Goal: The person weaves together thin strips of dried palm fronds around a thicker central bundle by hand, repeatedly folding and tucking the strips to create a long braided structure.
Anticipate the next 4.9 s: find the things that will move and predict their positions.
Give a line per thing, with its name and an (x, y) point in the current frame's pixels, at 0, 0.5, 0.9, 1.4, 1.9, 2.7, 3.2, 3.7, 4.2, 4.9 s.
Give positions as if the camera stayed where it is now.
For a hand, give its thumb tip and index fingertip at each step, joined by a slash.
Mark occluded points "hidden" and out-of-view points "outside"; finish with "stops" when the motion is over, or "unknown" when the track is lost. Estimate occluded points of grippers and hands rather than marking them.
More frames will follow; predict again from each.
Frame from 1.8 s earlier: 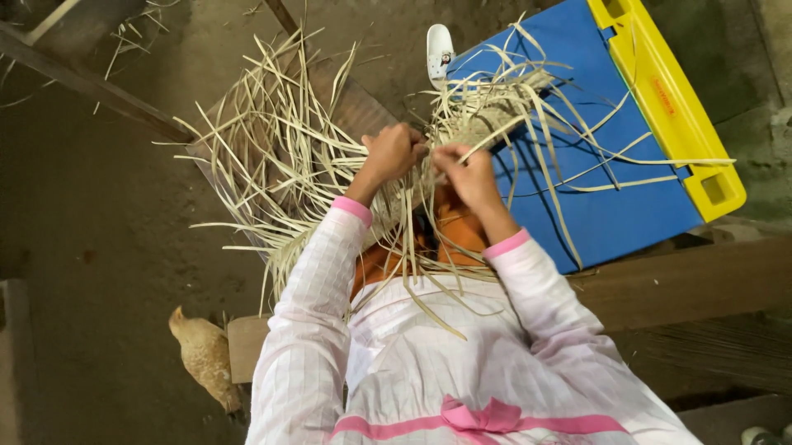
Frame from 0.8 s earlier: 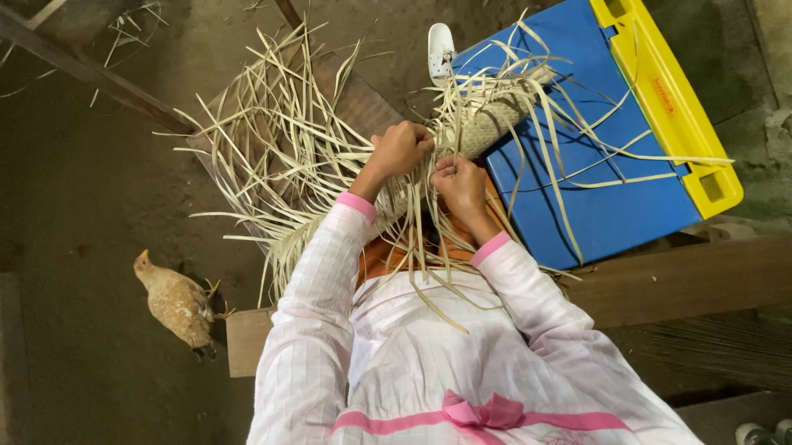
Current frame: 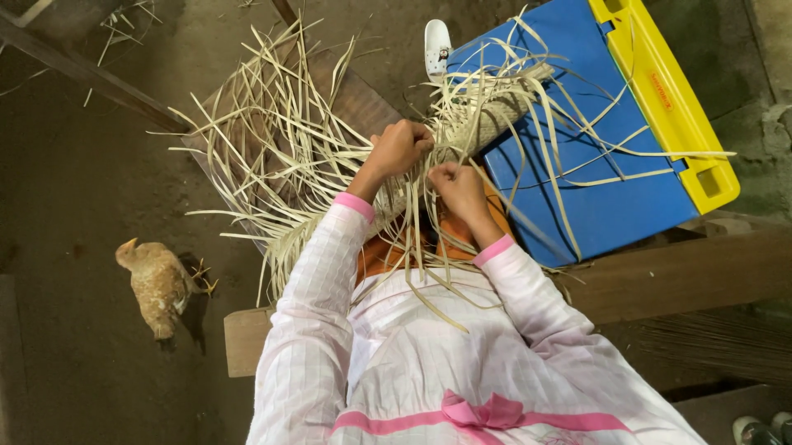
left hand: (430, 143)/(431, 148) (429, 146)/(433, 151) (423, 153)/(423, 161) (425, 151)/(425, 156) (424, 151)/(423, 158) (433, 149)/(428, 155) (434, 147)/(432, 154) (431, 158)/(430, 158) stops
right hand: (434, 170)/(431, 170) (434, 169)/(434, 165) (466, 97)/(467, 100) (435, 139)/(437, 138) (432, 175)/(432, 171) (435, 181)/(433, 181) (431, 180)/(425, 181) (449, 149)/(446, 157) (445, 141)/(446, 139) (439, 176)/(441, 167)

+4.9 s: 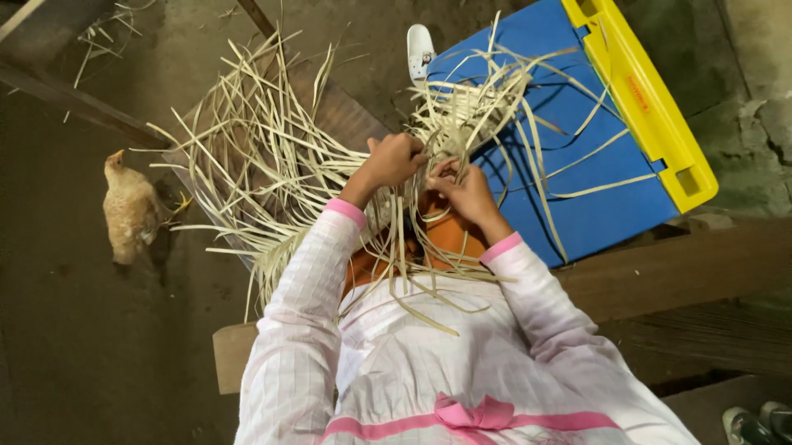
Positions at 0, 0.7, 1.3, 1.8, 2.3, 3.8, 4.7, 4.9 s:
left hand: (426, 159)/(418, 167) (428, 153)/(428, 160) (429, 154)/(432, 159) (426, 163)/(426, 165) (426, 157)/(423, 162) (429, 162)/(423, 167) (432, 154)/(427, 156) (431, 147)/(426, 148)
right hand: (429, 182)/(431, 174) (431, 183)/(430, 184) (431, 178)/(430, 176) (453, 116)/(454, 120) (433, 144)/(438, 140) (451, 124)/(454, 129) (445, 140)/(447, 140) (444, 142)/(445, 141)

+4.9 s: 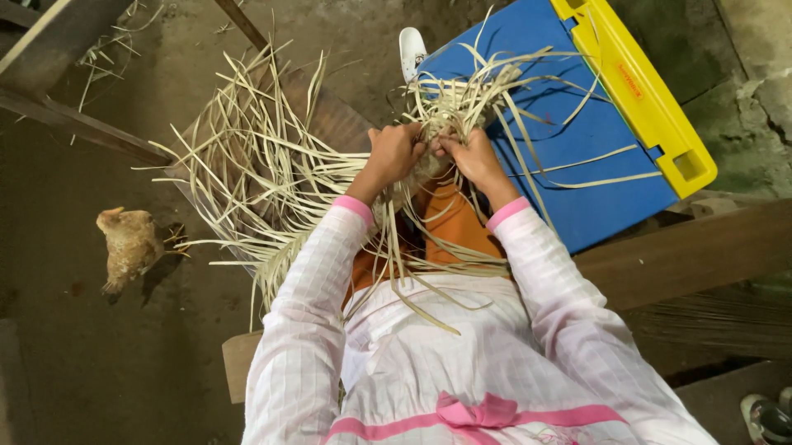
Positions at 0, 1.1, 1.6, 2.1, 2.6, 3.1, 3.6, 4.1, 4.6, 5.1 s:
left hand: (421, 147)/(417, 148) (424, 156)/(421, 156) (425, 122)/(430, 120) (400, 26)/(396, 41) (385, 41)/(366, 23) (419, 118)/(429, 120) (427, 142)/(425, 145) (429, 155)/(429, 155) (383, 112)/(382, 119) (447, 169)/(449, 166)
right hand: (433, 142)/(434, 140) (425, 176)/(434, 162) (472, 214)/(467, 201) (641, 263)/(645, 276) (650, 297)/(652, 309) (683, 316)/(705, 282) (533, 196)/(527, 178) (455, 159)/(448, 153) (441, 163)/(446, 157) (444, 156)/(451, 151)

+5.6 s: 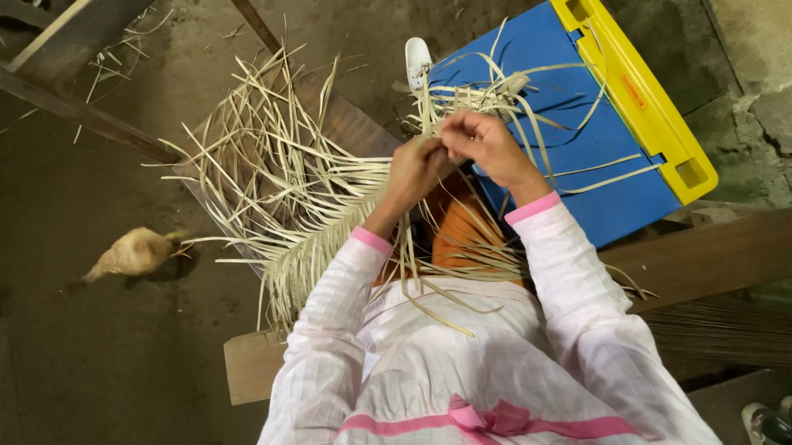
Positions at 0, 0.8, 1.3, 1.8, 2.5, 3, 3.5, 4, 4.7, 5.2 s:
left hand: (450, 153)/(449, 150) (377, 162)/(374, 162) (387, 153)/(382, 146) (406, 162)/(410, 161) (392, 174)/(399, 165) (402, 161)/(402, 168) (409, 158)/(406, 165) (413, 156)/(410, 162) (414, 170)/(415, 172) (414, 167)/(414, 172)
right hand: (442, 136)/(440, 128) (438, 144)/(430, 135) (431, 162)/(427, 150) (436, 146)/(435, 137) (403, 152)/(411, 146) (409, 173)/(410, 169) (432, 156)/(440, 149) (415, 171)/(417, 170) (441, 128)/(446, 133) (428, 147)/(425, 143)

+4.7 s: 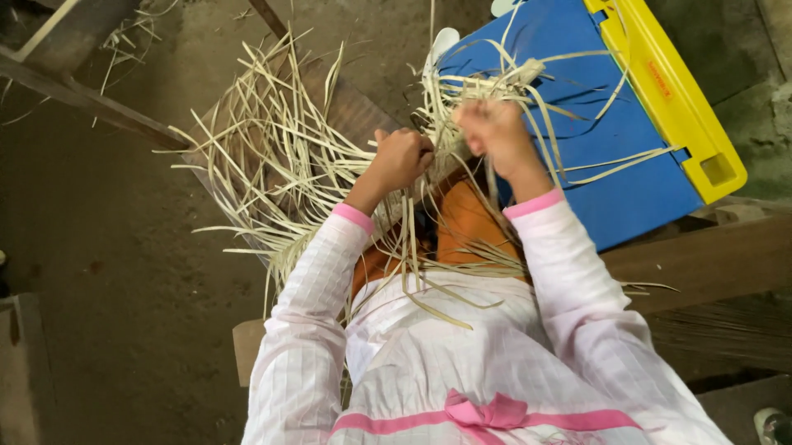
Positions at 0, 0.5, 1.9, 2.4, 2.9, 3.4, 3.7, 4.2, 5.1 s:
left hand: (428, 159)/(429, 161) (428, 157)/(428, 161) (431, 149)/(429, 157) (434, 153)/(433, 162) (435, 159)/(431, 164) (434, 156)/(430, 164) (444, 151)/(434, 163) (439, 154)/(442, 156) (445, 160)/(440, 162)
right hand: (456, 116)/(462, 121) (442, 135)/(440, 131) (444, 171)/(440, 174) (443, 168)/(443, 167) (455, 142)/(453, 144) (449, 148)/(450, 143) (443, 173)/(444, 162) (448, 173)/(442, 175) (470, 127)/(476, 130)

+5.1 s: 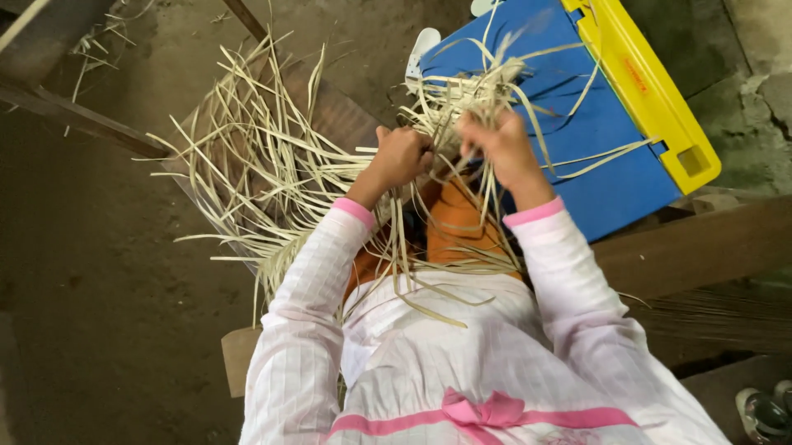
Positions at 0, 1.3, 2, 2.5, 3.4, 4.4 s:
left hand: (431, 161)/(426, 162) (430, 155)/(427, 160) (429, 155)/(424, 156) (430, 155)/(424, 154) (429, 152)/(424, 150) (406, 62)/(422, 61)
right hand: (455, 127)/(461, 130) (442, 156)/(449, 155) (442, 132)/(451, 137) (435, 140)/(440, 137) (436, 173)/(441, 165) (620, 301)/(619, 284)

